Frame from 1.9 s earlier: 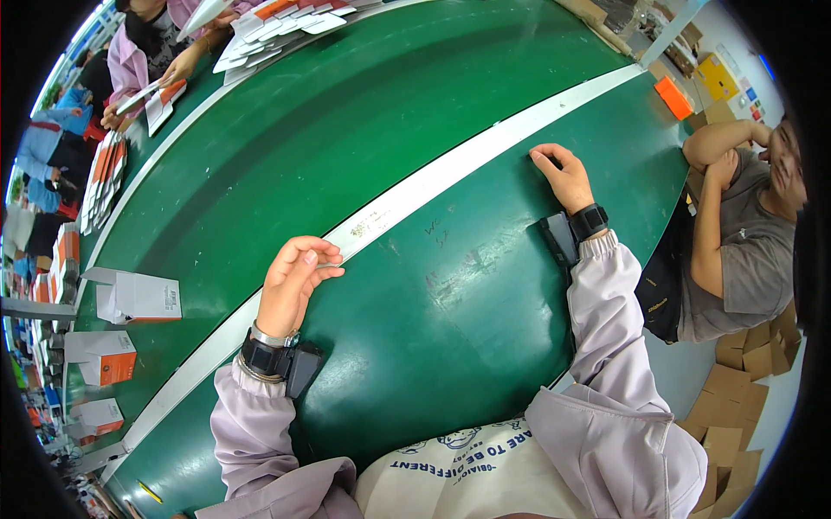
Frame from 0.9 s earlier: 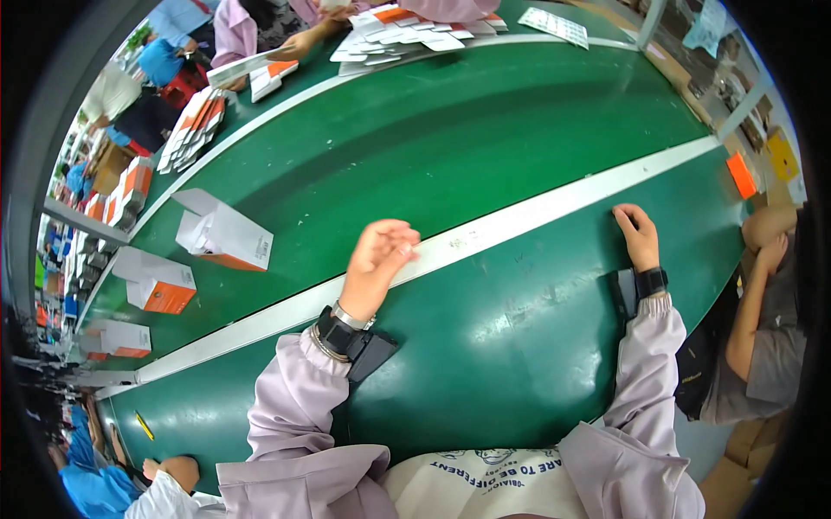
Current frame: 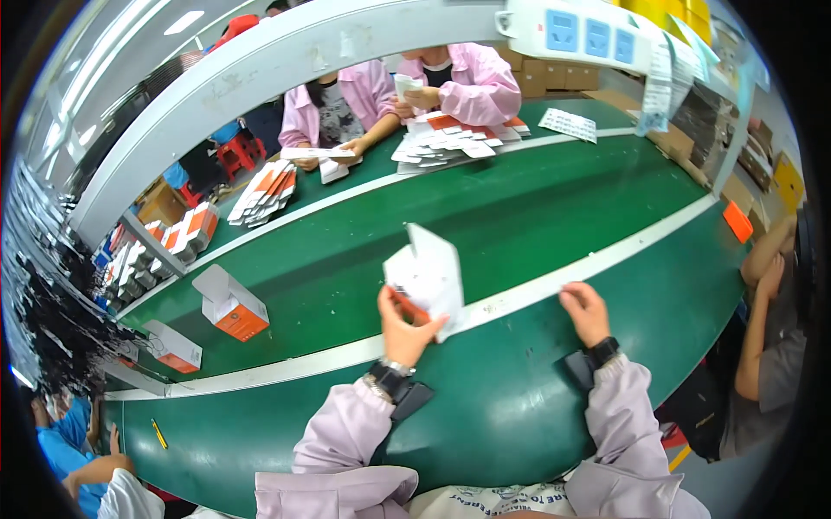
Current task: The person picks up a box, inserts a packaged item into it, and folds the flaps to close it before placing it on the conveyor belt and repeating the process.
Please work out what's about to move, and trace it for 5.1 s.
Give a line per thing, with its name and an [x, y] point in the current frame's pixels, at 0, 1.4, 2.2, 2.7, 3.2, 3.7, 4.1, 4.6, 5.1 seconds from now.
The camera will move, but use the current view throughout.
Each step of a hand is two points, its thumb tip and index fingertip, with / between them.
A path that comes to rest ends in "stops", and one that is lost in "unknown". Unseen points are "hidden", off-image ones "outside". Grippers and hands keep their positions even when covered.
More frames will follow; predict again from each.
orange and white waist fan box: [425, 282] [532, 324] [641, 281] [653, 278] stops
orange and white waist fan box: [235, 308] [235, 308] [235, 308] [260, 300] [450, 319] [522, 344] [519, 346] stops
left hand: [435, 313]/[393, 285] [516, 323]/[511, 294] [318, 307]/[293, 312] [243, 304]/[242, 304] [422, 320]/[419, 300] [492, 335]/[499, 314] [481, 341]/[497, 329] [490, 349]/[501, 329] [491, 350]/[497, 334]
right hand: [565, 296]/[564, 291] [535, 345]/[537, 317] [645, 290]/[651, 275] [669, 302]/[675, 292] [520, 329]/[513, 313] [533, 354]/[533, 319] [523, 374]/[524, 349] [524, 375]/[513, 356] [527, 364]/[518, 346]

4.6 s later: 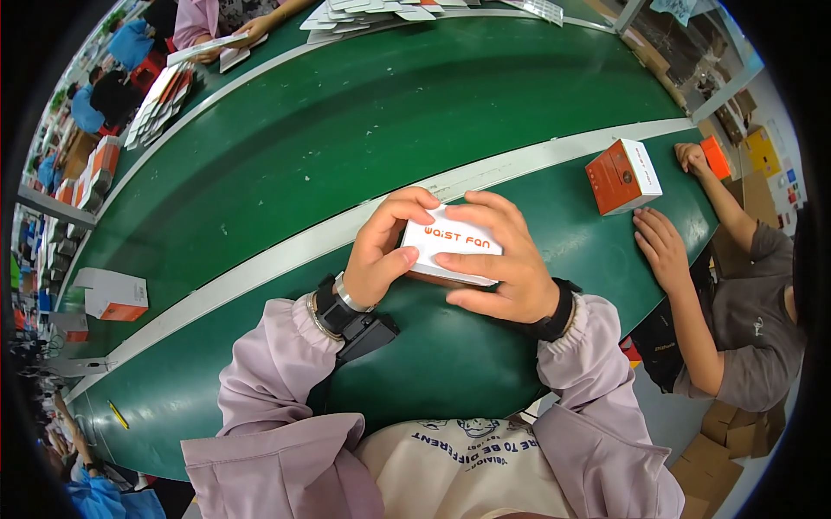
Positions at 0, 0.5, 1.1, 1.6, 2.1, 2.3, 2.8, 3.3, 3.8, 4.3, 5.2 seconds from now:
orange and white waist fan box: [452, 245] [450, 246] [446, 245] [570, 171] [579, 168] [579, 168] [579, 168] [579, 168] hidden hidden hidden
orange and white waist fan box: [116, 296] [116, 296] [116, 296] [120, 289] [176, 232] [310, 189] [471, 216] [465, 228] [453, 234] [442, 236] [618, 193]
left hand: [415, 249]/[428, 220] [417, 249]/[423, 226] [422, 250]/[426, 229] [132, 279]/[119, 314] [192, 242]/[159, 245] [332, 233]/[273, 195] [428, 255]/[427, 216] [434, 254]/[429, 226] [424, 252]/[409, 194] [420, 259]/[412, 204] [395, 221]/[401, 210]
right hand: [463, 282]/[447, 259] [466, 267]/[453, 245] [460, 284]/[450, 268] [583, 184]/[597, 165] [522, 220]/[525, 207] [498, 248]/[502, 229] [502, 244]/[507, 207] [490, 261]/[516, 241] [461, 250]/[475, 223] [455, 270]/[441, 249] [571, 223]/[582, 214]

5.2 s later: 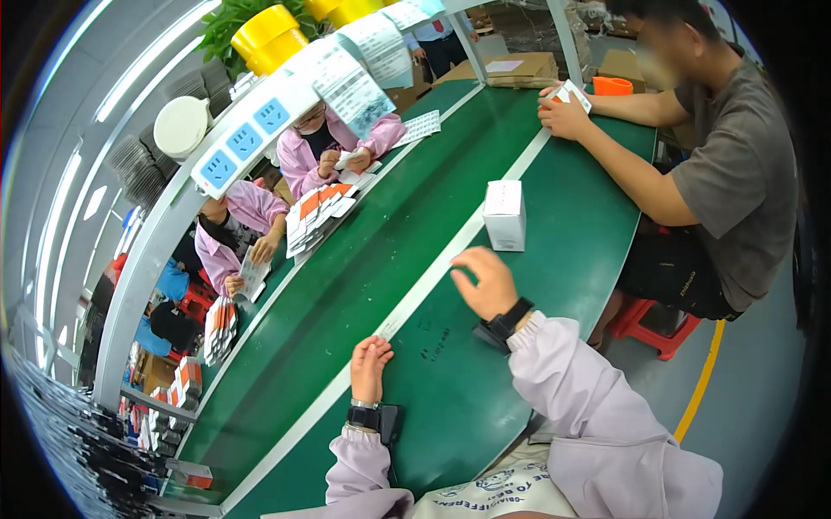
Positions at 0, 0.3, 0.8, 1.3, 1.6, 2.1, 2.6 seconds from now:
left hand: [372, 347]/[376, 338] [365, 347]/[368, 341] [368, 347]/[372, 342] [346, 350]/[352, 342] [352, 341]/[360, 335] [351, 343]/[361, 339] [351, 350]/[361, 345]
right hand: [458, 275]/[459, 264] [444, 304]/[445, 302] [423, 281]/[426, 279] [373, 332]/[375, 333] [382, 322]/[385, 325] [366, 344]/[371, 348] [365, 362]/[371, 363]

